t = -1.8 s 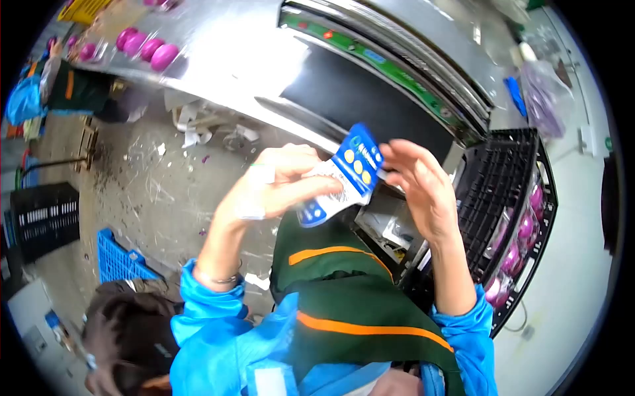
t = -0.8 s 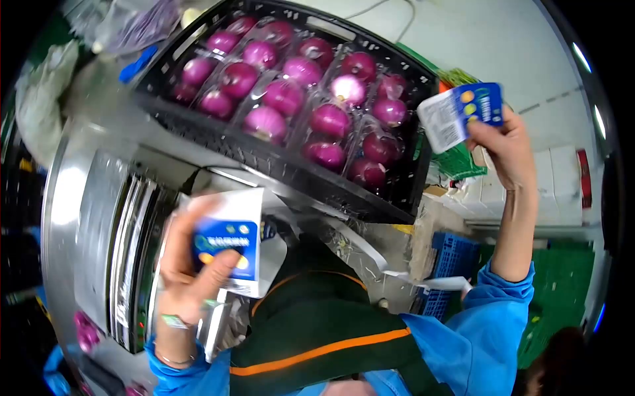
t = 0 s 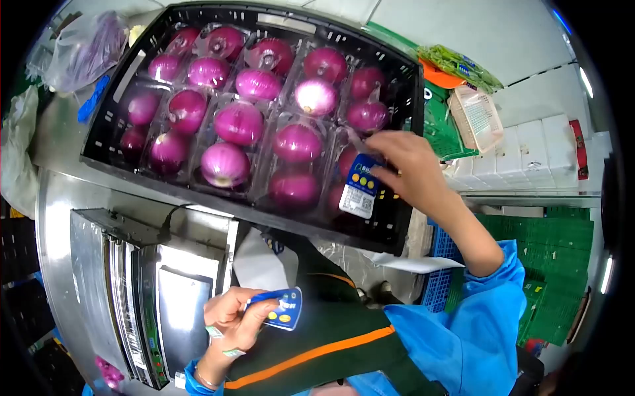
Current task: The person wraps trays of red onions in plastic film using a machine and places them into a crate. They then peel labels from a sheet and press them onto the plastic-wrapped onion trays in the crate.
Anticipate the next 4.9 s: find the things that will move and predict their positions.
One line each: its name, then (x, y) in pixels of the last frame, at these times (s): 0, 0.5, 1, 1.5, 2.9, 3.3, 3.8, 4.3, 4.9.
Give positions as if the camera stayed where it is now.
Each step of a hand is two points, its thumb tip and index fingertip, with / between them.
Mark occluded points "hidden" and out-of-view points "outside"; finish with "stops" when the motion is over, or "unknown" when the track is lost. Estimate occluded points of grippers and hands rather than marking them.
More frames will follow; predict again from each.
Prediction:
strip of blue product labels: (281, 307) (286, 329) (238, 304) (287, 281) (172, 270) (132, 273) (157, 293) (147, 290) (118, 282)
blue product label with QR code: hidden (298, 324) (298, 170) (238, 171) stops
blue product label with QR code: hidden hidden hidden (302, 285) (231, 137) stops
blue product label with QR code: hidden hidden hidden hidden (177, 101) (174, 127) stops
blue product label with QR code: hidden hidden hidden hidden hidden (143, 274) (170, 274) (157, 260) (138, 120)
small green QR sticker: (233, 352) (227, 353) (189, 369) (218, 348) hidden (134, 345) (145, 336) (144, 326) (113, 346)
small green QR sticker: (213, 331) (228, 327) (180, 341) (206, 322) hidden (116, 344) (134, 309) (129, 299) (108, 320)
left hand: (272, 302)/(268, 296) (287, 337)/(285, 329) (241, 335)/(234, 304) (269, 289)/(270, 271) (156, 301)/(172, 266) (148, 310)/(126, 266) (163, 282)/(158, 258) (150, 267)/(150, 252) (135, 314)/(112, 256)
right hand: (375, 183)/(370, 147) (327, 322)/(301, 305) (300, 168)/(295, 143) (307, 250)/(278, 204) (169, 92)/(178, 81) (176, 131)/(161, 103) (159, 290)/(126, 266) (143, 270)/(120, 255) (134, 113)/(134, 98)

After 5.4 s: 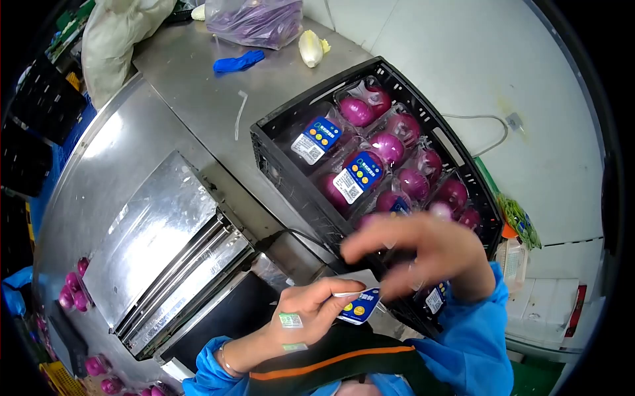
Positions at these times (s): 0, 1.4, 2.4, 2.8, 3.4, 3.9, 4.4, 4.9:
strip of blue product labels: (357, 300) (338, 264) (388, 280) (400, 282) (403, 266) (410, 281) (415, 307) (404, 293)
blue product label with QR code: hidden (333, 272) (375, 267) (389, 264) (407, 130) stops
blue product label with QR code: hidden hidden hidden hidden (398, 262) (403, 289) (432, 283) (443, 165)
small green QR sticker: (294, 346) (278, 319) (328, 313) (338, 322) (326, 317) (341, 334) (362, 329) (357, 338)
small green QR sticker: (291, 320) (281, 289) (326, 280) (335, 293) (335, 282) (345, 299) (371, 301) (334, 342)
left hand: (353, 299)/(357, 288) (353, 301)/(315, 223) (385, 270)/(386, 260) (391, 269)/(385, 262) (400, 297)/(381, 246) (403, 287)/(403, 259) (417, 308)/(410, 302) (393, 338)/(404, 269)
right hand: (374, 273)/(348, 235) (377, 105)/(390, 87) (426, 250)/(418, 230) (417, 272)/(411, 255) (423, 130)/(423, 120) (401, 162)/(401, 144) (472, 254)/(468, 244) (439, 175)/(449, 156)

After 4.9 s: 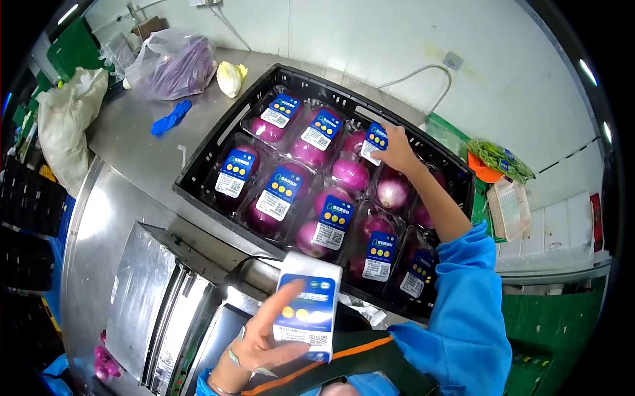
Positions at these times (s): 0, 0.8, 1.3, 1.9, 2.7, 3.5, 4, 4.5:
strip of blue product labels: (308, 305) (334, 335) (365, 322) (272, 289) (370, 323) (369, 317) (330, 339) (280, 394)
blue product label with QR code: (375, 143) (358, 157) stops
blue product label with QR code: (305, 312) (357, 299) (382, 291) (403, 176) stops
blue product label with QR code: hidden hidden hidden (295, 314) (419, 307) (443, 197) (426, 243) hidden
small green QR sticker: (293, 350) (280, 368) (321, 348) (255, 377) (331, 351) (335, 364) (291, 382) outside
small green QR sticker: (234, 356) (272, 341) (329, 322) (332, 324) (336, 326) (332, 339) (280, 362) outside
left hand: (310, 350)/(299, 282) (333, 328)/(331, 322) (375, 329)/(372, 318) (315, 338)/(256, 271) (385, 325)/(380, 317) (377, 325)/(383, 310) (313, 346)/(316, 338) outside
right hand: (373, 155)/(378, 130) (357, 163)/(359, 140) (420, 266)/(416, 260) (409, 189)/(414, 159) (443, 278)/(441, 269) (421, 220)/(431, 195) (407, 289)/(403, 274) outside

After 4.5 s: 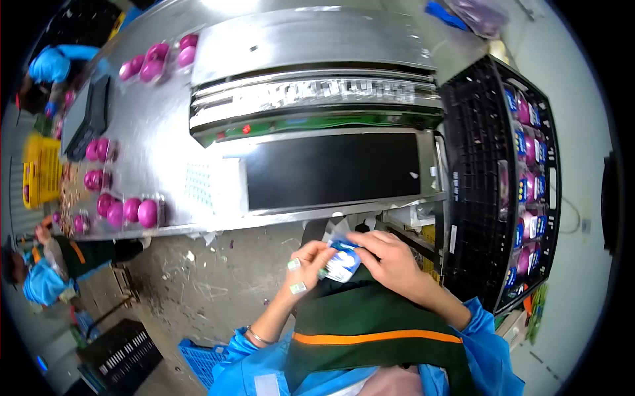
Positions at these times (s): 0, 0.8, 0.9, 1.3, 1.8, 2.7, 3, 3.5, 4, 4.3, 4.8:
strip of blue product labels: (342, 259) (268, 227) (268, 227) (268, 227) (268, 227) (268, 227) hidden hidden hidden hidden hidden
sheet of small green stickers: (203, 185) (203, 185) (203, 185) (203, 185) (203, 185) (349, 135) (477, 74) outside outside (503, 31) (530, 67)
small green QR sticker: hidden (241, 273) (244, 274) (275, 282) (503, 256) (526, 133) stops
small green QR sticker: (298, 288) (231, 301) (233, 303) (239, 298) hidden hidden hidden (518, 129) (548, 134) (571, 168) (533, 178)
small green QR sticker: (294, 264) (215, 286) (217, 287) (223, 282) hidden hidden hidden (487, 94) (501, 84) (492, 92) (518, 116)
left hand: (329, 251)/(329, 249) (219, 248)/(204, 237) (222, 248)/(204, 236) (226, 245)/(210, 235) (199, 206)/(192, 207) (301, 190)/(276, 172) (462, 109)/(438, 69) (512, 55)/(491, 12) (520, 62)/(511, 15) (513, 75)/(508, 30) (535, 109)/(531, 67)
right hand: (360, 253)/(356, 237) (261, 287)/(252, 266) (254, 285)/(247, 265) (283, 286)/(285, 280) (503, 264)/(503, 259) (528, 133)/(527, 138) (529, 134)/(533, 133) (534, 144)/(543, 114) (549, 146)/(551, 138) (569, 180)/(566, 178) (532, 179)/(530, 181)

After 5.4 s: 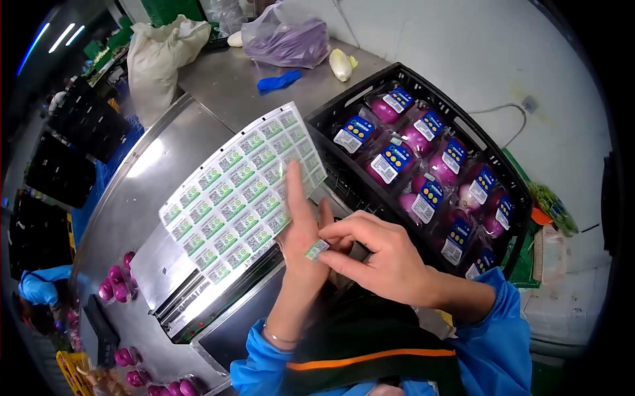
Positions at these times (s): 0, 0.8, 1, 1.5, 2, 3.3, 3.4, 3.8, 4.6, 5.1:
sheet of small green stickers: (243, 193) (341, 189) (369, 202) (393, 240) (404, 257) (431, 272) (433, 270) (434, 268) (438, 264) (414, 247)
small green QR sticker: (316, 249) (457, 216) stops
small green QR sticker: hidden hidden hidden (400, 250) (414, 253) (494, 249) (488, 249) stops
small green QR sticker: hidden hidden hidden hidden hidden (471, 262) (471, 258) (470, 249) (479, 236) (449, 132)
left hand: (325, 211)/(295, 165) (379, 236)/(347, 192) (408, 264)/(365, 214) (379, 270)/(382, 214) (396, 273)/(402, 241) (414, 284)/(421, 265) (415, 282)/(422, 264) (417, 279)/(422, 261) (422, 263)/(420, 258) (403, 241)/(395, 237)
right hand: (333, 259)/(328, 238) (464, 216)/(473, 214) (419, 232)/(412, 217) (411, 268)/(402, 245) (433, 256)/(428, 238) (500, 250)/(498, 255) (494, 249)/(493, 253) (487, 247)/(486, 241) (457, 264)/(453, 254) (449, 160)/(439, 146)

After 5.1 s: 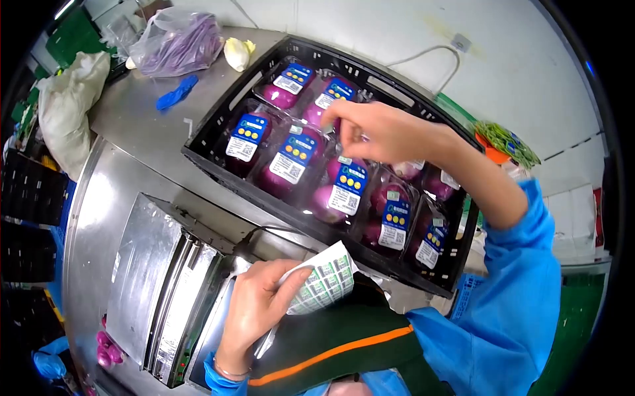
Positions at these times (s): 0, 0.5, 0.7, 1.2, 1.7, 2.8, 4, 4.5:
sheet of small green stickers: (319, 281) (290, 253) (293, 253) (282, 256) (286, 255) (302, 300) (360, 274) (373, 278)
small green QR sticker: (327, 128) (287, 95) (261, 105) (241, 112) stops
left hand: (306, 274)/(299, 267) (278, 259)/(274, 252) (285, 260)/(277, 252) (275, 268)/(270, 257) (278, 268)/(274, 258) (263, 317)/(219, 274) (333, 292)/(328, 281) (351, 269)/(341, 269)
right hand: (350, 152)/(334, 135) (294, 93)/(290, 92) (267, 98)/(252, 92) (243, 107)/(236, 105) (243, 112)/(239, 108) (298, 287)/(280, 277) (398, 294)/(392, 270) (414, 295)/(410, 288)

